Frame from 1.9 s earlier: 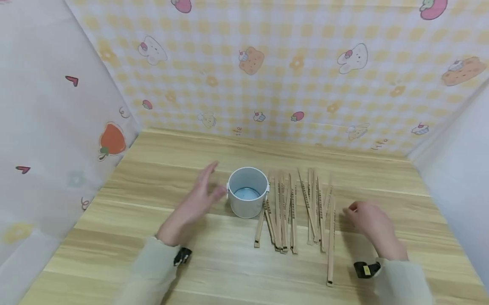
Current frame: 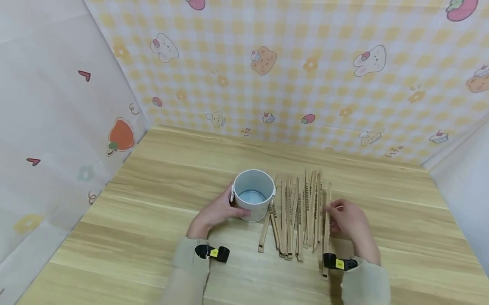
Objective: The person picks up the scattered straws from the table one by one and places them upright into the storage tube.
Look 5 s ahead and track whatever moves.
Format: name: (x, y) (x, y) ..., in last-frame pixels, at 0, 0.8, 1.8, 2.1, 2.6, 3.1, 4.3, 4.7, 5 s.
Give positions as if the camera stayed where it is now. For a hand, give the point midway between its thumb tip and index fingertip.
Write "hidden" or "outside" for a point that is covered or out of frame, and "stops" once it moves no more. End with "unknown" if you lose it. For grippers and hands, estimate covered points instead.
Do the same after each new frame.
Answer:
brown paper-wrapped straw: (327, 229) (335, 175) (258, 169) (252, 172) (248, 168) (247, 167) stops
right hand: (327, 209) (339, 167) (258, 161) (249, 165) (246, 168) (246, 168) (303, 174) (318, 187) (317, 193)

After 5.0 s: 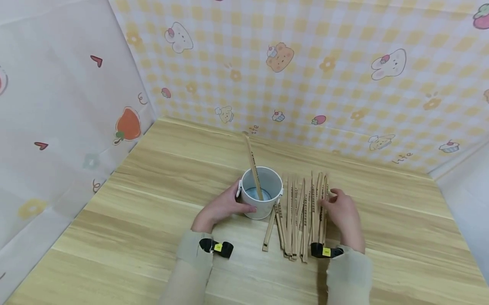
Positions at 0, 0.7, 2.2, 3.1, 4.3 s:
brown paper-wrapped straw: (324, 211) (322, 210) (323, 203) (328, 159) (283, 151)
right hand: (325, 194) (321, 199) (323, 196) (325, 162) (276, 163)

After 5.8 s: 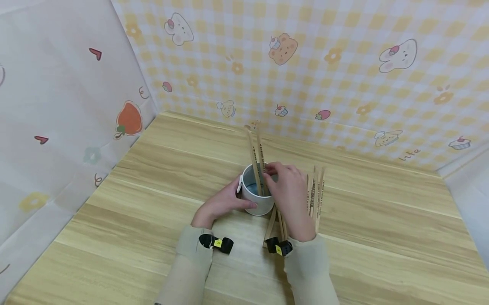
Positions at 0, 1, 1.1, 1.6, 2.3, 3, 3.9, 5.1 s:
brown paper-wrapped straw: hidden hidden hidden (319, 205) (318, 201) (317, 201) (317, 201) (340, 154)
right hand: (263, 172) (309, 167) (312, 169) (319, 180) (316, 184) (316, 189) (316, 190) (337, 153)

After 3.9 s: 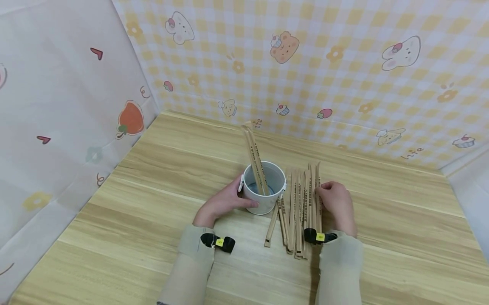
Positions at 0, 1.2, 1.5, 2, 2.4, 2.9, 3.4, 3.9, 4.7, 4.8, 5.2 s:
brown paper-wrapped straw: (319, 201) (342, 153) (346, 147) (337, 146) (299, 151) (283, 158) (278, 160) stops
right hand: (318, 189) (339, 153) (342, 150) (324, 151) (295, 154) (280, 160) (276, 165) (281, 163) (314, 171) (316, 174) (315, 182)

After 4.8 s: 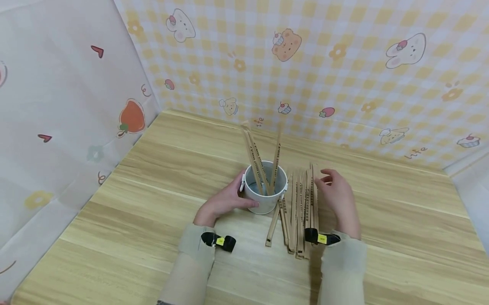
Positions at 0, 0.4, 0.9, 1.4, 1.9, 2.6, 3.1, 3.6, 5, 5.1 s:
brown paper-wrapped straw: hidden (316, 204) (316, 200) (318, 200) (322, 193) (332, 172) (334, 156) (341, 142) (284, 159) (282, 160)
right hand: (317, 173) (317, 181) (315, 186) (315, 189) (319, 186) (329, 166) (330, 159) (327, 153) (280, 164) (278, 165)

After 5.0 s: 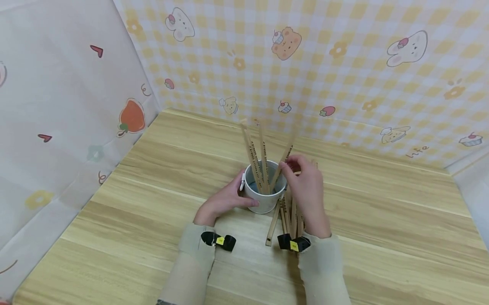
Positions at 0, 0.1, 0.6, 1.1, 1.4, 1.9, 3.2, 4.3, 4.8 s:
brown paper-wrapped straw: (284, 158) (282, 159) (268, 157) stops
brown paper-wrapped straw: hidden hidden hidden hidden hidden (316, 200) (317, 200) (326, 186) (336, 156)
right hand: (280, 164) (278, 165) (273, 164) (279, 162) (303, 160) (325, 170) (319, 192) (328, 177) (337, 156)

